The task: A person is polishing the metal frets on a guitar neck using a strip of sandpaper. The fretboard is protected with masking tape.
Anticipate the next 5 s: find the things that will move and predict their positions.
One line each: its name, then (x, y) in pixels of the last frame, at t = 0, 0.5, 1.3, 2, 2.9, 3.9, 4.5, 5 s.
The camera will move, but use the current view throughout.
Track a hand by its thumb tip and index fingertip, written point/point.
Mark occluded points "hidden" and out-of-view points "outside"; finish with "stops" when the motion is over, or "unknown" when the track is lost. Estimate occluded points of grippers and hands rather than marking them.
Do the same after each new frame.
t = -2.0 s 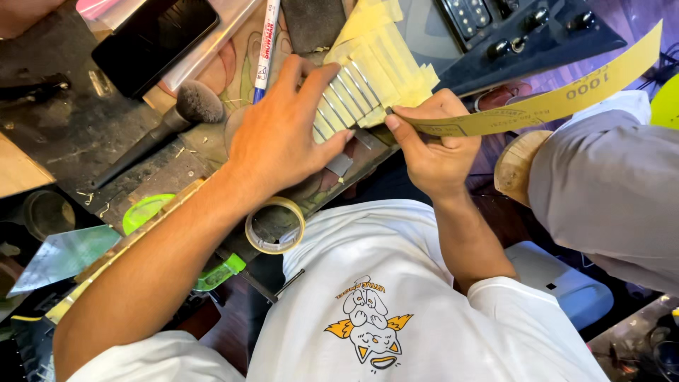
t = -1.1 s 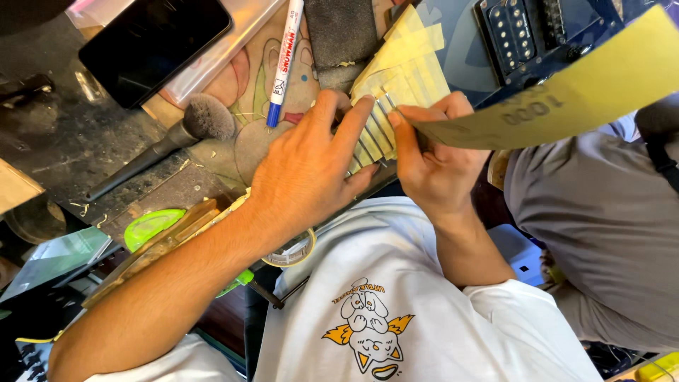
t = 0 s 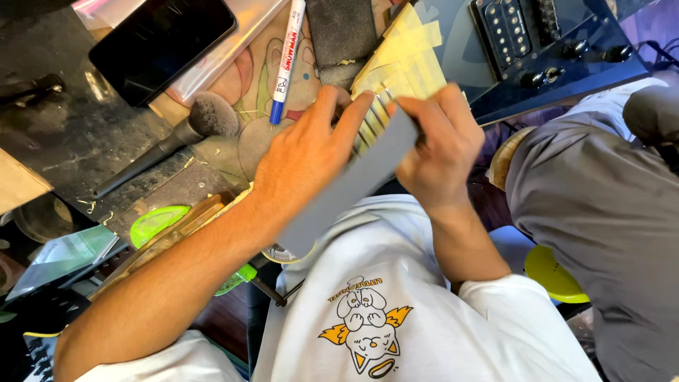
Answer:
sandpaper strip, grey with yellow back: (351, 183) (334, 158) (388, 217) (359, 157) (360, 152) (443, 235) (475, 221) (431, 203)
left hand: (366, 167)/(368, 97) (372, 166)/(354, 102) (370, 170)/(365, 98) (344, 163)/(363, 99) (344, 157)/(359, 100) outside/(473, 328) outside (388, 289)/(369, 277)
right hand: (391, 102)/(395, 100) (392, 94)/(389, 89) (408, 134)/(415, 128) (397, 99)/(389, 96) (399, 96)/(389, 90) (439, 161)/(439, 156) (439, 158)/(448, 156) (408, 127)/(412, 127)

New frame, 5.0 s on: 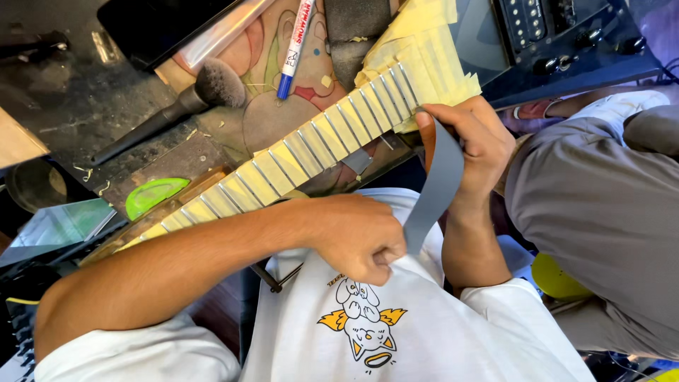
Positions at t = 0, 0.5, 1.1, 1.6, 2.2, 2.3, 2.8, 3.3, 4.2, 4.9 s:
sandpaper strip, grey with yellow back: (439, 187) (343, 127) (412, 195) (383, 174) (340, 123) (372, 160) (409, 181) (425, 198) (381, 182) (328, 109)
left hand: (390, 276)/(371, 262) (339, 264)/(333, 245) (345, 258)/(343, 241) (343, 250)/(341, 231) (349, 246)/(344, 225) (347, 248)/(341, 229) (347, 245)/(344, 224) (344, 240)/(348, 220) (345, 238)/(341, 219) (339, 233)/(342, 211)
right hand: (419, 107)/(424, 108) (393, 54)/(396, 70) (418, 103)/(419, 101) (413, 86)/(412, 88) (388, 56)/(393, 65) (405, 88)/(406, 95) (416, 96)/(417, 103) (418, 101)/(420, 102) (414, 105)/(417, 108) (392, 46)/(395, 56)

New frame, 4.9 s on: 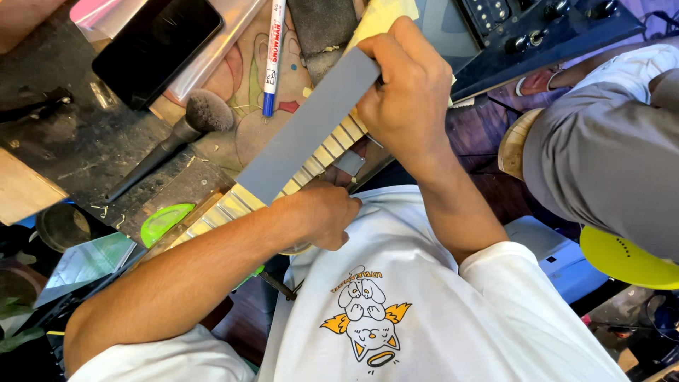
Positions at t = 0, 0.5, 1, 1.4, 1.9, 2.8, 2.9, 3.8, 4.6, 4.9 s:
sandpaper strip, grey with yellow back: (309, 125) (329, 139) (344, 157) (405, 188) (399, 184) (364, 180) (394, 201) (379, 189) (421, 182) (414, 199)
right hand: (358, 58)/(364, 67) (375, 81)/(373, 82) (377, 90)/(376, 95) (405, 113)/(412, 109) (397, 111)/(402, 111) (378, 99)/(379, 100) (387, 117)/(391, 115) (385, 111)/(389, 110) (398, 111)/(403, 104) (398, 108)/(403, 108)

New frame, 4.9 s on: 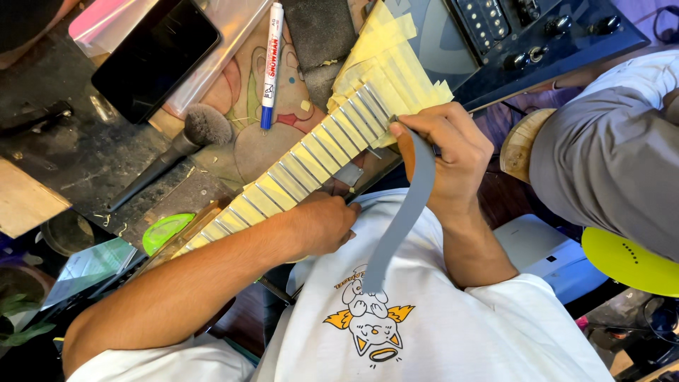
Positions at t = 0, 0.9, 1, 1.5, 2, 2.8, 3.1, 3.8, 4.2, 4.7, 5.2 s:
sandpaper strip, grey with yellow back: (410, 210) (362, 188) (329, 151) (328, 145) (342, 158) (334, 144) (349, 164) (372, 191) (368, 186) (359, 177) (438, 227)
left hand: (352, 236)/(348, 212) (354, 231)/(343, 215) (352, 229)/(346, 208) (356, 232)/(353, 207) (357, 234)/(355, 204) (357, 236)/(358, 211) (358, 235)/(363, 209) (359, 235)/(361, 214) (357, 236)/(356, 214) (357, 230)/(361, 206) (351, 232)/(361, 207)
right hand: (394, 119)/(400, 119) (386, 111)/(387, 105) (365, 83)/(368, 83) (358, 80)/(361, 84) (374, 92)/(376, 94) (374, 92)/(369, 80) (370, 92)/(374, 95) (388, 124)/(390, 121) (390, 122)/(391, 113) (386, 113)/(387, 113) (429, 151)/(429, 156)

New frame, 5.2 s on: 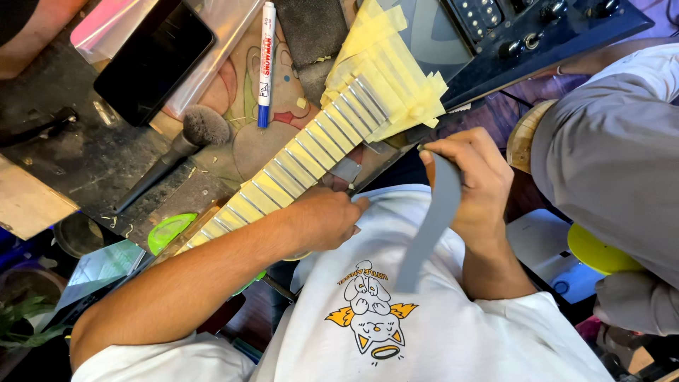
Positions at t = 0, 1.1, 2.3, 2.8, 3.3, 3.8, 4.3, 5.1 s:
sandpaper strip, grey with yellow back: (435, 221) (309, 129) (483, 227) (476, 225) (503, 154) (474, 182) (473, 157) (444, 173)
left hand: (352, 229)/(361, 204) (356, 226)/(354, 204) (404, 208)/(403, 193) (402, 207)/(401, 189) (404, 219)/(405, 205) (402, 221)/(403, 219) (401, 225)/(404, 218) (407, 231)/(407, 223)
right hand: (424, 144)/(424, 149) (363, 81)/(357, 73) (396, 209)/(408, 191) (388, 204)/(402, 191) (403, 219)/(411, 206) (413, 228)/(418, 202) (434, 222)/(420, 205) (413, 207)/(410, 200)

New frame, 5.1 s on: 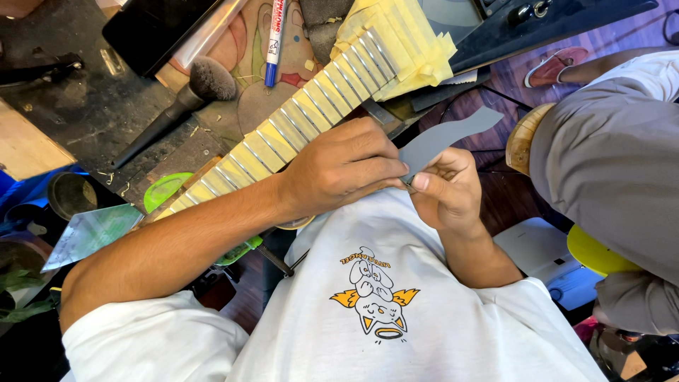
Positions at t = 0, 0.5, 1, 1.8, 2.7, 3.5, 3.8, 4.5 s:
sandpaper strip, grey with yellow back: (448, 134) (445, 132) (442, 140) (490, 144) (492, 217) (474, 266) (468, 263) (475, 176)
left hand: (410, 179)/(410, 175) (412, 179)/(411, 174) (407, 177)/(405, 171) (402, 168)/(407, 163) (411, 177)/(414, 170) (421, 187)/(417, 187) (409, 179)/(405, 180) (399, 196)/(374, 193)
right hand: (414, 178)/(411, 171) (416, 178)/(412, 172) (416, 181)/(414, 173) (417, 199)/(408, 172) (400, 197)/(407, 176) (431, 180)/(422, 186) (411, 174)/(409, 180) (394, 93)/(401, 87)

